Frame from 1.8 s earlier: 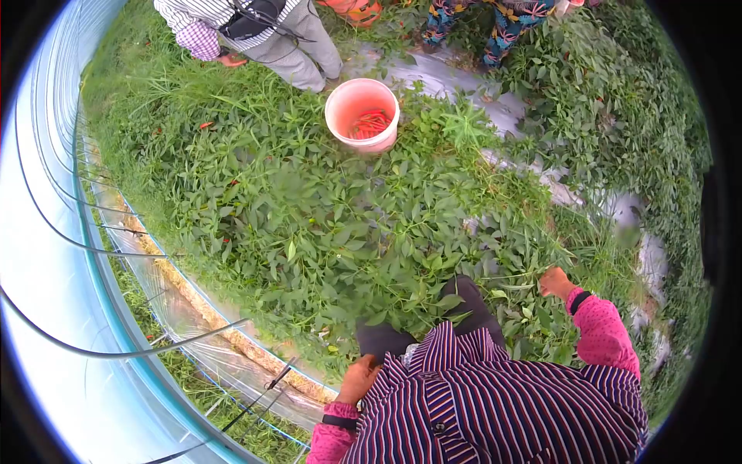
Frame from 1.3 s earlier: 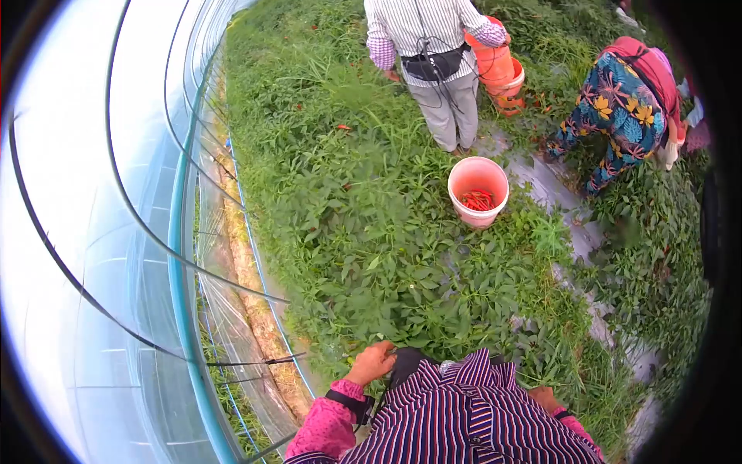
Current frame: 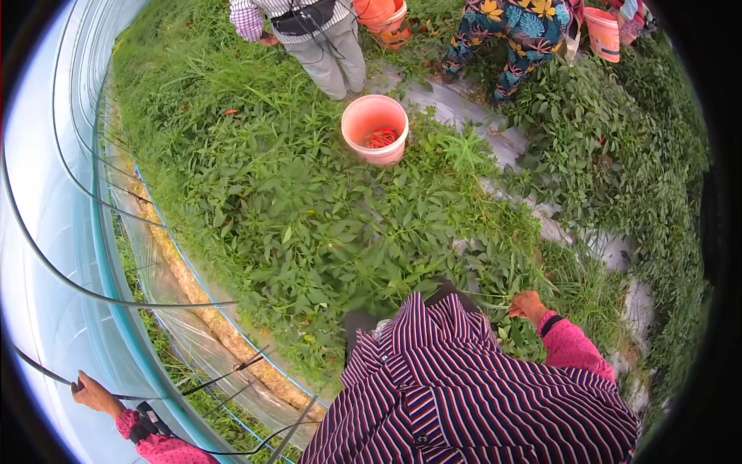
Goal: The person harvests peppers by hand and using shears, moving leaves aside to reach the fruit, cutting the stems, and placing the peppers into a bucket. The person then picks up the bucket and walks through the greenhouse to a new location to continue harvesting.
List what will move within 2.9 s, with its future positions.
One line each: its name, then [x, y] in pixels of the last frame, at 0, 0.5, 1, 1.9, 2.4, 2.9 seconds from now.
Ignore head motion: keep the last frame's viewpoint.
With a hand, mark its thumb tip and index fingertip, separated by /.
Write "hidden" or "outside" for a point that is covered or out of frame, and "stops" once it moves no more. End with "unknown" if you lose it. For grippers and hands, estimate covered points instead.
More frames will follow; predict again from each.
left hand: [77, 370]/[74, 383] [80, 372]/[77, 380] [77, 367]/[81, 375] [131, 311]/[128, 310] unknown
right hand: [514, 299]/[512, 301] [520, 288]/[519, 292] [520, 304]/[518, 306] [523, 320]/[521, 317] unknown

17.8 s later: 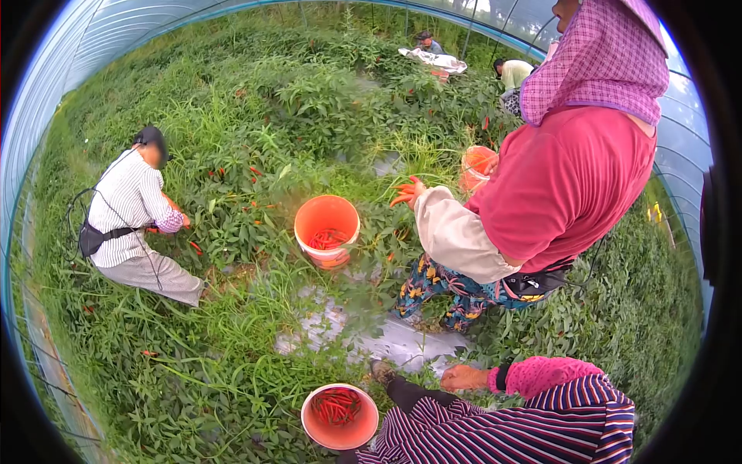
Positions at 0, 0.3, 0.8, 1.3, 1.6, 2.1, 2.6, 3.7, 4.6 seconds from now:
pale pink bucket of red peppers: [340, 416] [340, 416] [340, 416] [340, 416] [340, 416] [339, 414] [334, 393] [289, 338] [203, 336]

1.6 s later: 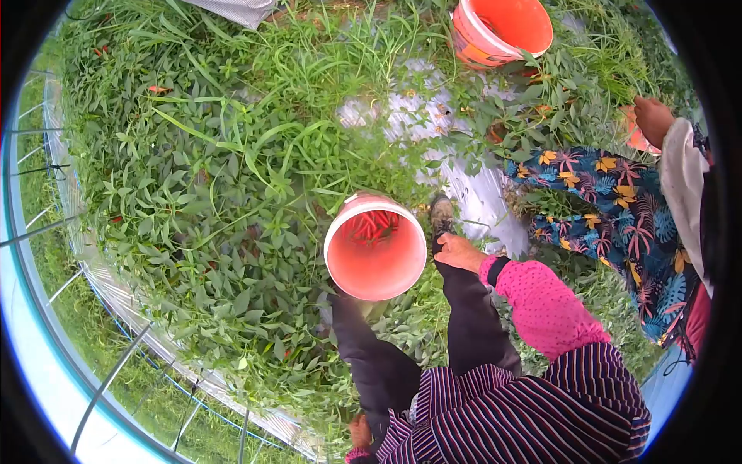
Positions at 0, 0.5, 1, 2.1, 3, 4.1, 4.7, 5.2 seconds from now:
pale pink bucket of red peppers: [374, 246] [375, 245] [395, 222] [392, 112] [240, 66] [242, 74] stops
left hand: [363, 415]/[366, 414] [362, 425]/[364, 424] [368, 408]/[367, 405] [275, 272]/[275, 272] [203, 225]/[202, 219] [172, 257]/[173, 257] [144, 252]/[146, 255] [153, 252]/[158, 256]
right hand: [437, 257]/[442, 242] [416, 234]/[419, 223] [450, 224]/[454, 217] [458, 130]/[458, 129] [265, 55]/[274, 55] [259, 64]/[272, 62] [276, 54]/[284, 56] [229, 68]/[237, 72]

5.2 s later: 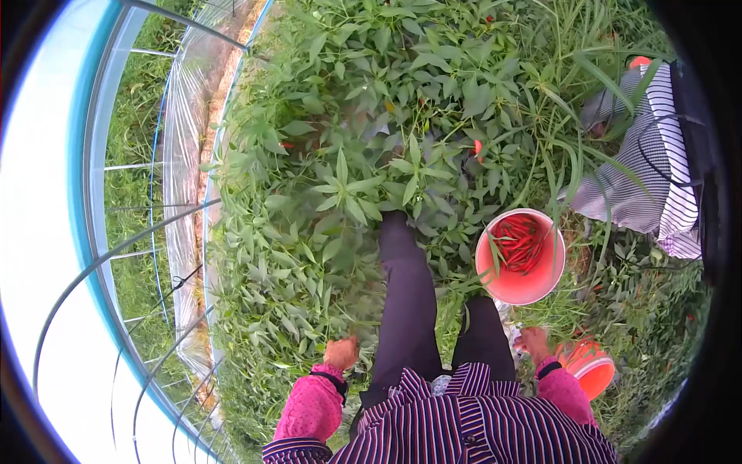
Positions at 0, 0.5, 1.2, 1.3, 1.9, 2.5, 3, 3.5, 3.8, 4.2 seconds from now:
left hand: [357, 348]/[353, 342] [315, 207]/[321, 201] [280, 198]/[278, 193] [287, 189]/[285, 183] [274, 133]/[278, 122] [268, 147]/[274, 144] [275, 155]/[281, 144] [350, 135]/[352, 134] [450, 129]/[457, 128] [477, 136]/[491, 132]
right hand: [524, 331]/[520, 333] [454, 293]/[453, 294] [427, 270]/[426, 273] [423, 256]/[421, 256] [408, 231]/[407, 231] [407, 212]/[407, 215] [451, 118]/[450, 123] [466, 166]/[464, 169] [440, 173]/[438, 181] [442, 154]/[442, 155]

